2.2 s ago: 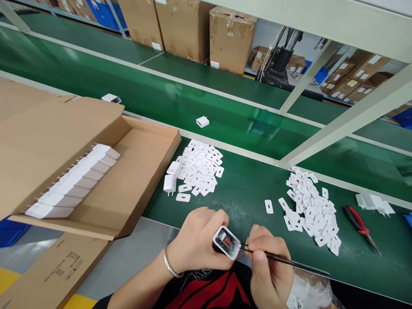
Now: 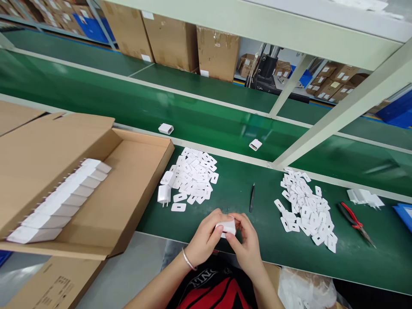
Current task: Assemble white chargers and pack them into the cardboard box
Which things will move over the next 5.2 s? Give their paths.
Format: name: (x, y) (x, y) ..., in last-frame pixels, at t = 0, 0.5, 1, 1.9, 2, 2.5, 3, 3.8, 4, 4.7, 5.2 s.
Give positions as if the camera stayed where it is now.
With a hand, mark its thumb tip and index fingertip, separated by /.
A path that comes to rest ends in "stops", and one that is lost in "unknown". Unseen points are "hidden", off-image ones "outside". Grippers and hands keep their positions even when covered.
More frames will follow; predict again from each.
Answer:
white charger: (226, 227) (222, 232) (187, 220) (110, 165) (104, 161) stops
black tweezers: (252, 197) (252, 197) (252, 197) (252, 197) (252, 197) (252, 197) (252, 197) (252, 197) (253, 190) (284, 271) (280, 270)
white charger: (166, 129) (166, 129) (166, 129) (166, 129) (166, 129) (201, 149) (281, 194) (244, 220) (246, 218) (257, 231) (260, 235)
white slotted cover plate: hidden hidden hidden (270, 201) (268, 202) (269, 209) (289, 219) hidden hidden hidden hidden
left hand: (223, 225)/(233, 223) (213, 234)/(227, 225) (181, 216)/(189, 195) (136, 145)/(130, 138) (164, 141)/(161, 132) (251, 153)/(251, 146) (250, 189)/(267, 182) (224, 204)/(241, 204) (224, 204)/(239, 204) (227, 226)/(242, 211) (228, 235)/(242, 214)
right hand: (227, 230)/(227, 217) (221, 241)/(223, 221) (216, 230)/(216, 209) (266, 210)/(268, 201) (265, 211)/(264, 203) (270, 213)/(269, 208) (295, 222)/(289, 218) (266, 192)/(267, 193) (251, 198)/(247, 192) (275, 268)/(271, 256) (272, 266)/(267, 258)

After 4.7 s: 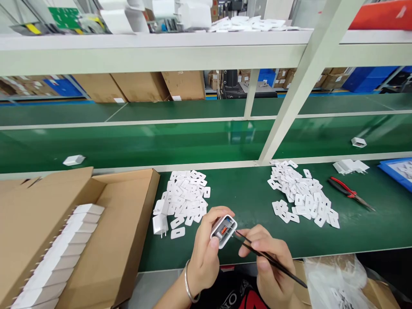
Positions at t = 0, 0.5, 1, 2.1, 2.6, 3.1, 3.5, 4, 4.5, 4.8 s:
black tweezers: (270, 260) (268, 260) (267, 255) (267, 251) (274, 246) (261, 236) (252, 200) (254, 185) stops
white charger: (223, 231) (224, 234) (224, 233) (224, 232) (226, 232) (232, 232) (221, 228) (235, 233) stops
white slotted cover plate: hidden hidden hidden hidden hidden hidden hidden (274, 210) (240, 231) (237, 234)
left hand: (214, 235)/(227, 216) (214, 243)/(227, 218) (215, 243)/(226, 218) (217, 243)/(227, 216) (218, 241)/(229, 217) (231, 238)/(237, 220) (215, 223)/(222, 220) (228, 224)/(237, 229) (227, 222)/(239, 225) (235, 228)/(241, 227)
right hand: (262, 260)/(253, 249) (259, 259)/(250, 253) (260, 254)/(250, 249) (260, 249)/(252, 246) (268, 242)/(258, 240) (247, 236)/(242, 241) (265, 207)/(254, 193) (274, 210)/(273, 208) (245, 230)/(240, 226) (241, 230)/(234, 231)

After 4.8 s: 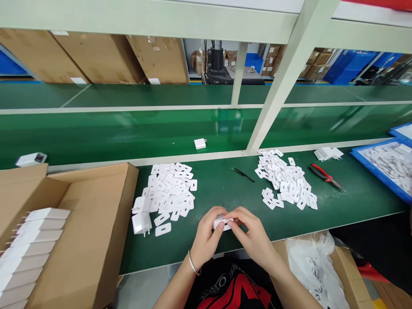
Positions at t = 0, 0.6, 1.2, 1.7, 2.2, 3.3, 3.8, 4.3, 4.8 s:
white charger: (222, 222) (223, 222) (221, 224) (219, 224) (218, 223) (216, 216) (62, 215) (54, 201) (59, 203)
left hand: (224, 219)/(229, 217) (221, 223)/(227, 212) (218, 226)/(228, 215) (219, 227)/(224, 216) (213, 223)/(223, 214) (207, 213)/(216, 203) (65, 212)/(83, 201) (62, 198)/(58, 193) (145, 155)/(143, 148)
right hand: (229, 220)/(223, 221) (228, 222)/(226, 212) (225, 224)/(223, 214) (226, 217)/(221, 217) (220, 222)/(220, 213) (223, 217)/(221, 205) (226, 212)/(221, 201) (223, 213)/(221, 205) (252, 205)/(252, 198)

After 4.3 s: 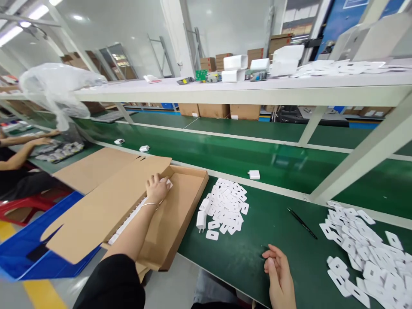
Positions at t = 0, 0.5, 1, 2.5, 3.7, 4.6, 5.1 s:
white charger: (254, 175) (254, 175) (278, 184) (262, 259) (261, 263) (262, 261) (268, 268)
white slotted cover plate: hidden hidden (322, 271) (274, 260) (265, 266) (264, 267) (271, 277)
left hand: (168, 183)/(167, 179) (218, 173)/(218, 167) (287, 190)/(288, 183) (264, 257)/(272, 253) (258, 259)/(270, 260) (259, 256)/(266, 255) (266, 268)/(262, 263)
right hand: (269, 257)/(266, 247) (308, 272)/(309, 261) (321, 280)/(327, 267) (278, 259)/(271, 256) (272, 257)/(268, 251) (268, 261)/(266, 256) (275, 263)/(268, 258)

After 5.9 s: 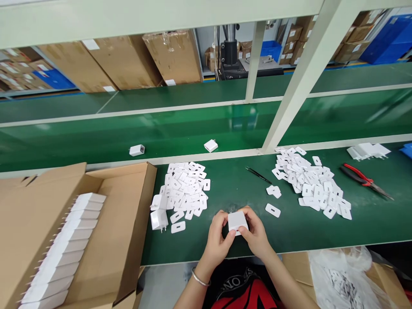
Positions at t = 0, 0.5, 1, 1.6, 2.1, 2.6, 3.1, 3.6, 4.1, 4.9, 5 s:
white charger: (238, 222) (237, 224) (232, 220) (92, 182) (95, 186) stops
white charger: (137, 150) (137, 150) (137, 150) (137, 150) (137, 150) (137, 150) (238, 136) (239, 138) (210, 170) (181, 152) (186, 149)
white slotted cover plate: (273, 210) (273, 210) (273, 210) (273, 210) (273, 210) (275, 210) (278, 213) (281, 214) (274, 203) (189, 156) (193, 154)
left hand: (234, 227)/(232, 225) (231, 226)/(231, 227) (236, 225)/(232, 207) (105, 182)/(88, 175) (98, 185)/(92, 183) (116, 151)/(114, 152) (240, 144)/(235, 135) (235, 151)/(246, 139) (209, 171)/(238, 157) (196, 153)/(214, 148) (198, 152)/(214, 146)
right hand: (239, 226)/(237, 219) (241, 224)/(238, 221) (231, 228)/(230, 215) (235, 217)/(233, 205) unknown

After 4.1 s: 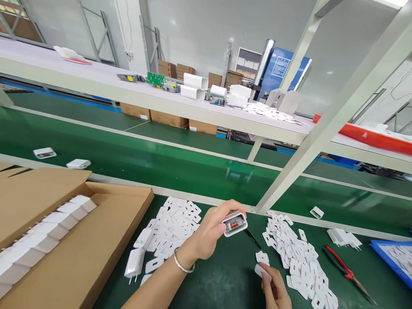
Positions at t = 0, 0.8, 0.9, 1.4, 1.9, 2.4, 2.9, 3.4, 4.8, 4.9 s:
white charger: (234, 224) (215, 205) (218, 204) (223, 199) (228, 199) stops
white slotted cover plate: (262, 272) (216, 206) (217, 205) (224, 202) (229, 200) (227, 202) (227, 201) stops
left hand: (229, 223)/(246, 217) (219, 205)/(226, 202) (219, 204)/(226, 200) (219, 202)/(221, 199) (223, 205)/(232, 196) (220, 201)/(230, 193) (220, 200)/(231, 195) (220, 202)/(232, 196) (224, 203)/(233, 191) (224, 204)/(233, 192)
right hand: (261, 267)/(257, 262) (224, 202)/(222, 203) (224, 200)/(223, 199) (225, 198)/(219, 198) (229, 197)/(224, 196) (228, 199)/(226, 190) (232, 197)/(224, 192) (231, 199)/(226, 194) (235, 195)/(227, 192) (230, 199)/(226, 192)

